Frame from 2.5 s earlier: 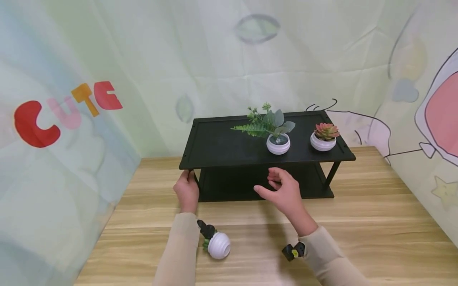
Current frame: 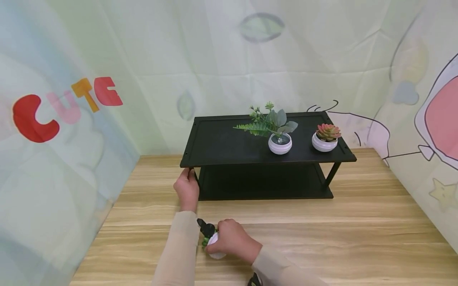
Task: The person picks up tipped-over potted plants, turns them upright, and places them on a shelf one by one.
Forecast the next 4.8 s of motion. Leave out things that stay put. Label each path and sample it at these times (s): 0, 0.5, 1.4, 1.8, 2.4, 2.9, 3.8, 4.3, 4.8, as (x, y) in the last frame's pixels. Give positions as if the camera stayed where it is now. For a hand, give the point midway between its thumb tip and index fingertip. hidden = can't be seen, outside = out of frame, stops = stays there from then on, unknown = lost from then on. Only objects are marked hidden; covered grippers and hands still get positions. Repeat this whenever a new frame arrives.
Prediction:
green succulent in white pot: (215, 245) (214, 246) (227, 235) (231, 232) (234, 232) (234, 232) (239, 231) stops
right hand: (205, 243) (205, 244) (218, 234) (220, 229) (225, 228) (225, 228) (230, 228) stops

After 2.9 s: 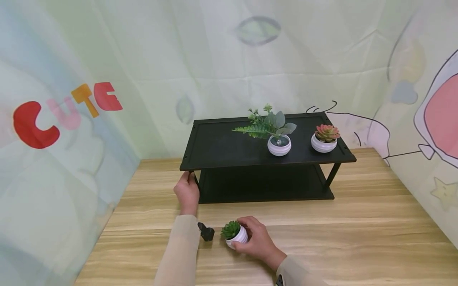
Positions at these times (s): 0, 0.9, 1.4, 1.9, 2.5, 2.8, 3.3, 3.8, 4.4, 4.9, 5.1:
green succulent in white pot: (235, 234) (240, 234) (240, 235) (240, 235) (241, 235) (242, 230) (239, 218) (232, 202) (225, 186) (221, 173) (217, 168)
right hand: (226, 231) (231, 231) (231, 232) (232, 234) (233, 235) (235, 231) (232, 219) (226, 203) (219, 188) (214, 174) (211, 170)

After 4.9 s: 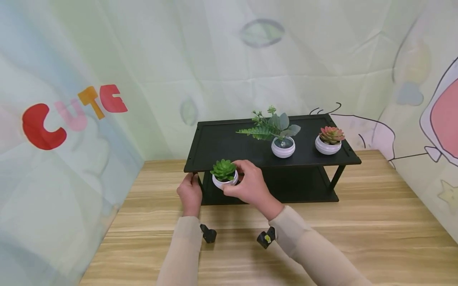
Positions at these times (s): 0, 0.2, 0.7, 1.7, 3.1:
green succulent in white pot: (225, 174) (221, 169) (221, 155) (218, 144) (219, 144)
right hand: (218, 176) (215, 171) (215, 159) (211, 147) (214, 145)

